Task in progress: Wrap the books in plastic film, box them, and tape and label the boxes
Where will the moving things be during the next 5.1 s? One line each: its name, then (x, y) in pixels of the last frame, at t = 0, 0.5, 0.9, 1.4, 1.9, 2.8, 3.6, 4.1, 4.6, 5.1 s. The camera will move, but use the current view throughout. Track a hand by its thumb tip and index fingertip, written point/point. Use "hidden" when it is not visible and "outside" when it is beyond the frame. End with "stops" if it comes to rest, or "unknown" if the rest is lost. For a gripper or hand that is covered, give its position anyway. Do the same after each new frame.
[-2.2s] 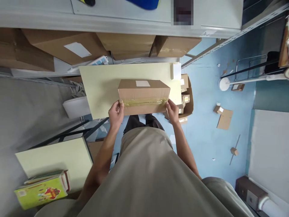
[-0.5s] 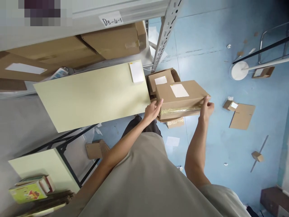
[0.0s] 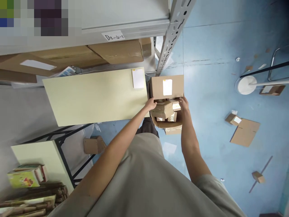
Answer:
green picture book: (23, 179) (23, 179) (23, 179) (23, 179) (23, 179) (22, 181) (0, 165) (44, 129) (42, 112) (18, 105)
left hand: (158, 103)/(157, 98) (140, 112)/(141, 110) (87, 131)/(92, 130) outside/(10, 184) outside/(3, 200) (18, 198)/(24, 194) outside (5, 142)/(26, 129) outside/(15, 122) (13, 136)/(13, 124)
right hand: (179, 97)/(178, 95) (166, 97)/(168, 93) (123, 109)/(128, 106) (6, 160)/(21, 150) outside (8, 183)/(12, 181) outside (0, 118)/(12, 115) (28, 114)/(33, 108) outside/(2, 118)

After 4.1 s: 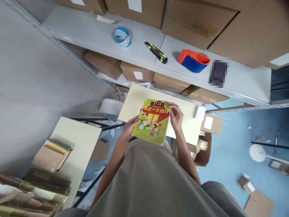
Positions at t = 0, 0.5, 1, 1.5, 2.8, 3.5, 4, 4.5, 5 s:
green picture book: (153, 121) (155, 109) (156, 101) (153, 110) (144, 121) (126, 131) (120, 133) (121, 131) (124, 134)
left hand: (143, 121)/(144, 116) (149, 116)/(148, 110) (161, 121)/(159, 112) (143, 117)/(143, 113) (129, 132)/(133, 128) (116, 144)/(124, 136) (110, 145)/(113, 134) (107, 143)/(115, 134) (117, 144)/(117, 133)
right hand: (170, 109)/(168, 108) (168, 110)/(167, 107) (158, 112)/(158, 107) (168, 113)/(163, 110) (153, 126)/(151, 123) (133, 137)/(140, 125) (118, 143)/(123, 135) unknown

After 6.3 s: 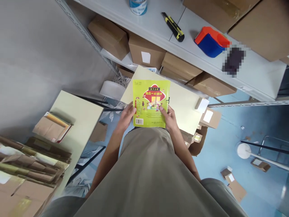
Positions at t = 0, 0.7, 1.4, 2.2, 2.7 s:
green picture book: (150, 104) (158, 100) (151, 93) (144, 84) (144, 81)
left hand: (137, 109)/(136, 102) (160, 105)/(158, 104) (141, 91)/(142, 91) (134, 82)/(136, 81) unknown
right hand: (160, 108)/(157, 105) (176, 102)/(173, 98) (161, 92)/(158, 92) (147, 85)/(148, 86) (129, 81)/(130, 82)

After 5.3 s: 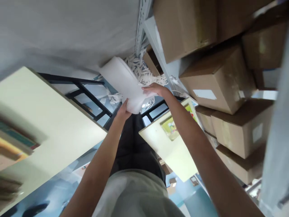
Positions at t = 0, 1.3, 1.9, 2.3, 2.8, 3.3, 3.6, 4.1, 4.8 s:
green picture book: (177, 122) (177, 122) (177, 122) (177, 122) (177, 122) (177, 122) (177, 118) (213, 146) (190, 162)
translucent white wrapping film sheet: (129, 87) outside (202, 175) (191, 157) (179, 147) (184, 151) stops
left hand: (129, 99)/(132, 97) outside (209, 197)/(207, 191) (206, 194)/(195, 190) (171, 147)/(174, 134) (176, 131)/(176, 124) (182, 117)/(180, 112) (218, 153)/(217, 151) (194, 163)/(190, 159)

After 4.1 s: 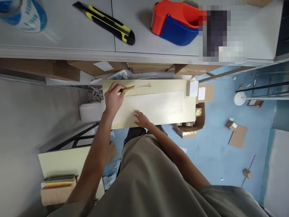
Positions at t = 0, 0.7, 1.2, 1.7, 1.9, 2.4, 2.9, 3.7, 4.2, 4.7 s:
green picture book: (131, 88) (175, 105) (168, 103) (167, 103) (167, 103) (166, 103) (166, 103) (170, 101) (163, 104) (151, 107)
translucent white wrapping film sheet: (149, 107) (149, 107) (149, 107) (150, 108) (150, 108) (143, 110) (144, 108) (146, 110) (136, 110) (131, 110)
left hand: (125, 91)/(125, 90) (168, 103)/(165, 104) (159, 103)/(157, 103) (161, 102)/(158, 103) (160, 103)/(158, 103) (163, 106)/(157, 103) (168, 106)/(156, 102) (177, 115)/(175, 108) (164, 115)/(163, 113) (146, 114)/(147, 116)
right hand: (136, 121)/(133, 115) (180, 104)/(179, 106) (175, 104)/(176, 105) (182, 103)/(181, 104) (182, 103)/(181, 104) (173, 107)/(169, 104) (176, 104)/(175, 102) (174, 104)/(174, 102) (159, 92)/(160, 94) (139, 97)/(141, 95)

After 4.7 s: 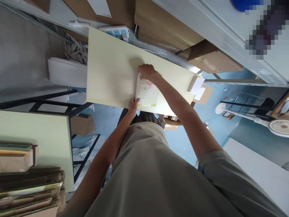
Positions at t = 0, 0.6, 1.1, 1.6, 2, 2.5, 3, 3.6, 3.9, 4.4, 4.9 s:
green picture book: (148, 90) (148, 90) (144, 89) (123, 85) (110, 83) (149, 85) (159, 93) stops
translucent white wrapping film sheet: (123, 86) (127, 87) (130, 88) (119, 85) (109, 83) (150, 86) (160, 94) stops
yellow and black utility knife: outside outside outside outside outside outside outside outside outside outside (158, 86)
left hand: (140, 98)/(140, 100) (134, 93)/(136, 90) (140, 92)/(138, 87) (110, 85)/(110, 83) (103, 82)/(102, 78) (132, 85)/(130, 79) (153, 99)/(153, 90) (166, 73)/(163, 68) outside (147, 75)/(143, 67) (154, 100)/(153, 98)
right hand: (136, 75)/(140, 72) (157, 92)/(160, 89) (150, 94)/(152, 96) (133, 87)/(134, 88) (112, 87)/(112, 78) (163, 92)/(157, 89) (170, 99)/(169, 97) (177, 77)/(182, 61) outside outside (162, 95)/(163, 86)

